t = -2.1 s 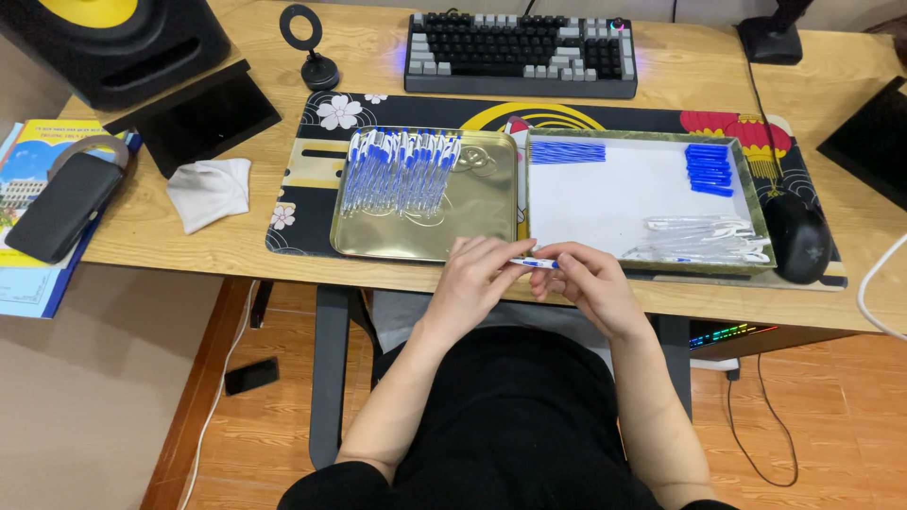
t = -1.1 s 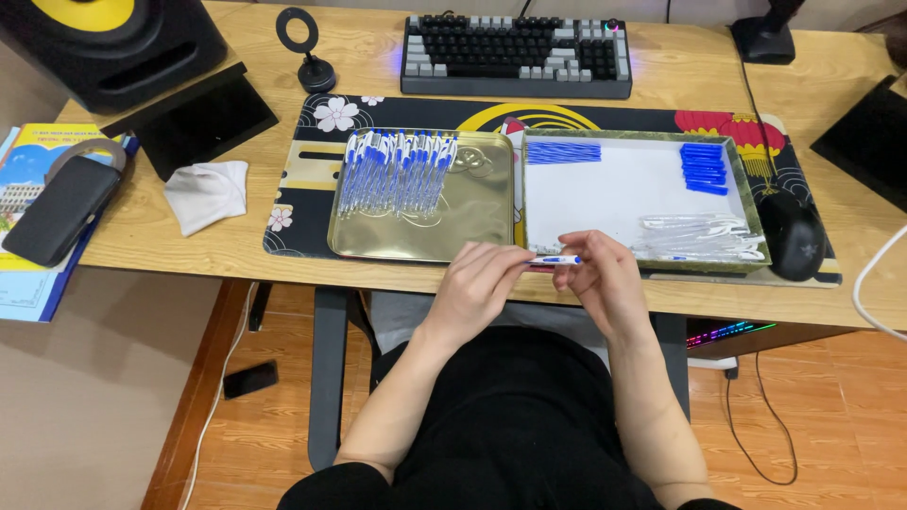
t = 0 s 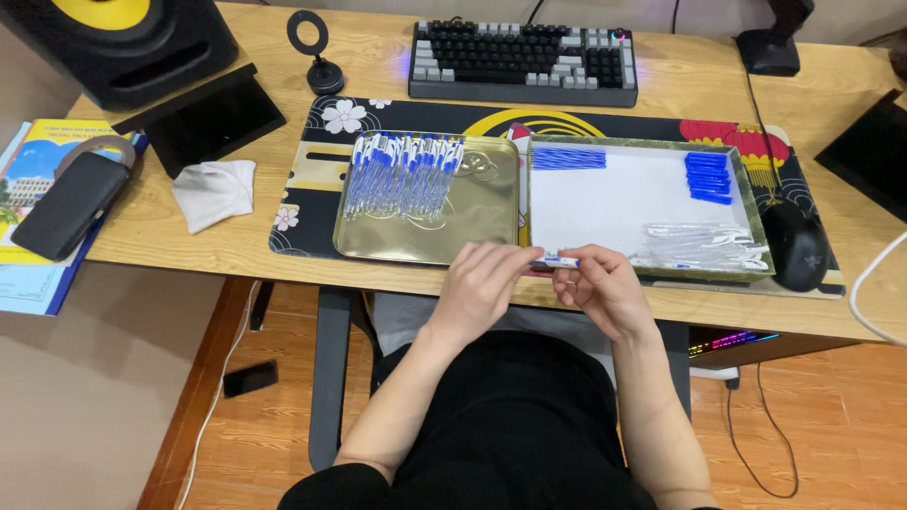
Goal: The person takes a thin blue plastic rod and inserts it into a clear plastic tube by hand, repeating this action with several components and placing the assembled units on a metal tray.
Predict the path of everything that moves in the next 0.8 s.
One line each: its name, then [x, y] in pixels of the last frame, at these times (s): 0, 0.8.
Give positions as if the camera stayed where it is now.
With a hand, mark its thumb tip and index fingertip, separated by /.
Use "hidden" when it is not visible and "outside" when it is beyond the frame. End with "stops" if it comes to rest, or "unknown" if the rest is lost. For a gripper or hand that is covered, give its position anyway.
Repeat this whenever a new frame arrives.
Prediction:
assembled blue and white pen: [539, 261] [433, 161]
left hand: [525, 263]/[543, 250] [429, 166]/[426, 143]
right hand: [582, 260]/[561, 255] [639, 235]/[617, 239]

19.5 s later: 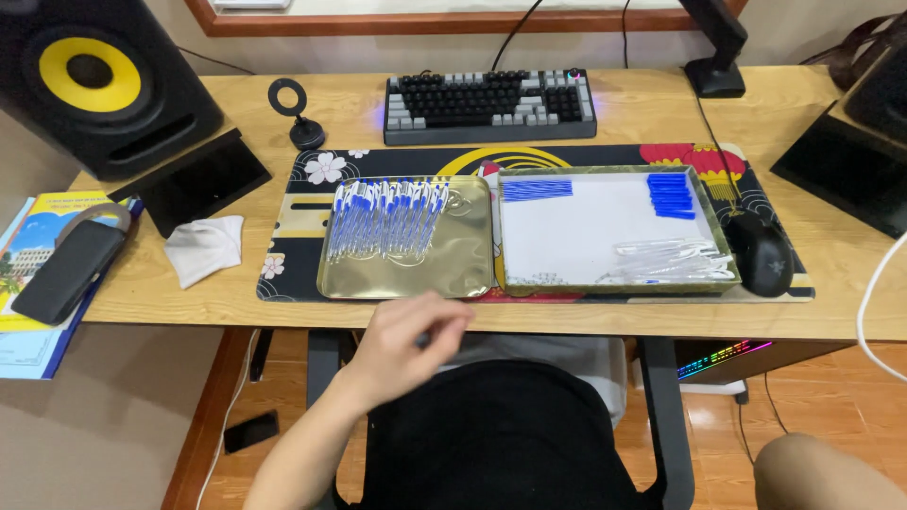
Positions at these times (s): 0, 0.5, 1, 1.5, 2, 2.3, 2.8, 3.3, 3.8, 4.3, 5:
black computer mouse: [760, 254] [760, 254] [760, 254] [746, 253] [752, 253] [750, 250] [753, 246] [748, 249] [734, 234] [734, 236] [745, 243]
left hand: [465, 324]/[471, 322] [472, 309]/[474, 308] stops

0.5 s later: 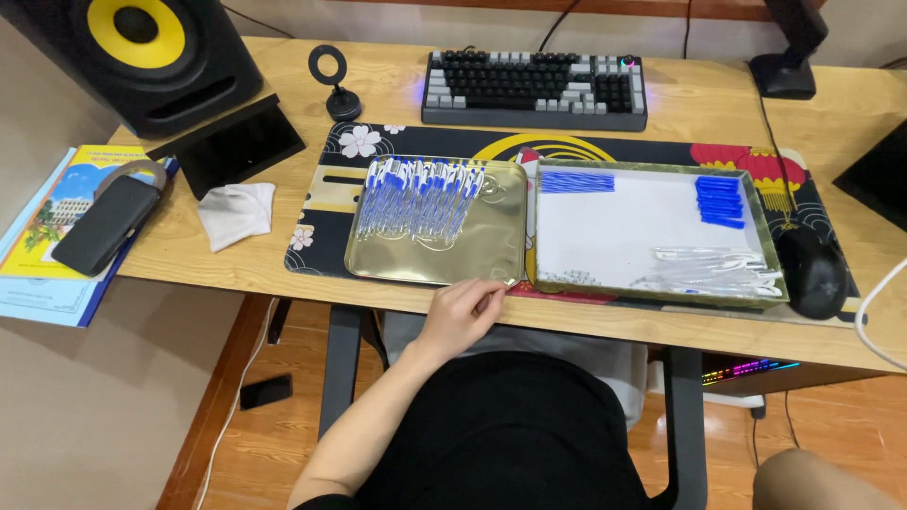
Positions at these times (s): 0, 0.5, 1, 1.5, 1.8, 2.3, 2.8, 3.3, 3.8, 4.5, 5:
black computer mouse: [812, 272] [812, 272] [805, 261] [812, 261] [808, 259] [814, 255] [807, 256] [793, 239] [793, 242] [807, 250] [799, 253]

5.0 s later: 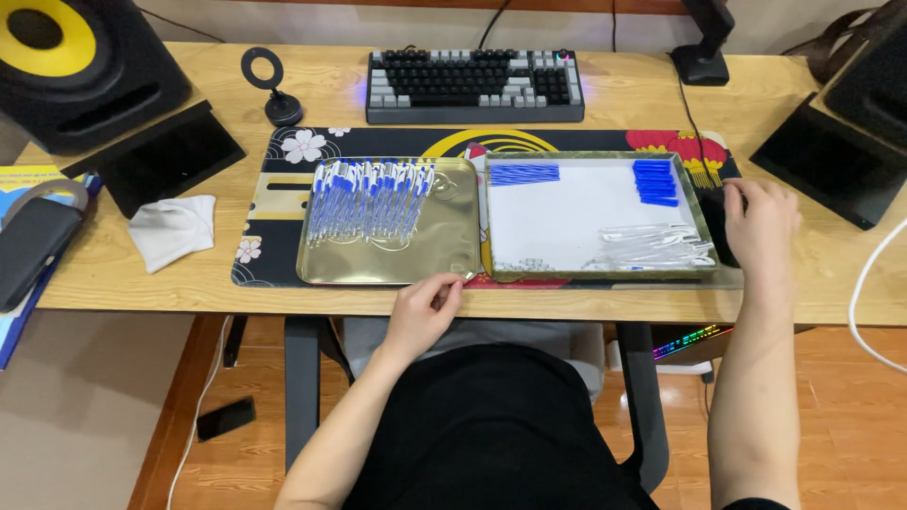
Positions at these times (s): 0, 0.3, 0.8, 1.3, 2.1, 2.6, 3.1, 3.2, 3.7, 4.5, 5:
black computer mouse: [726, 227] [723, 220] [729, 234] [744, 243] stops
clear pen barrel with white clip: hidden hidden hidden hidden [632, 188] [484, 314] [461, 275] [470, 276] [464, 273] [447, 263] [451, 265]
left hand: [458, 289]/[465, 282] [458, 287]/[464, 282] [458, 288]/[464, 282] [458, 287]/[463, 282] [464, 286]/[470, 284] [483, 267]/[502, 271] [473, 272]/[478, 274] [481, 280]/[480, 280] [481, 279]/[471, 283] [458, 259]/[469, 257] [465, 261]/[476, 262]
right hand: [721, 189]/[723, 188] [710, 225]/[734, 191] [723, 237]/[738, 211] [666, 215]/[662, 211] [629, 193]/[626, 191] [495, 314]/[480, 305] [582, 209]/[580, 195] [611, 194]/[611, 181] [732, 209]/[730, 199] [572, 211]/[571, 191] [523, 244]/[526, 236]

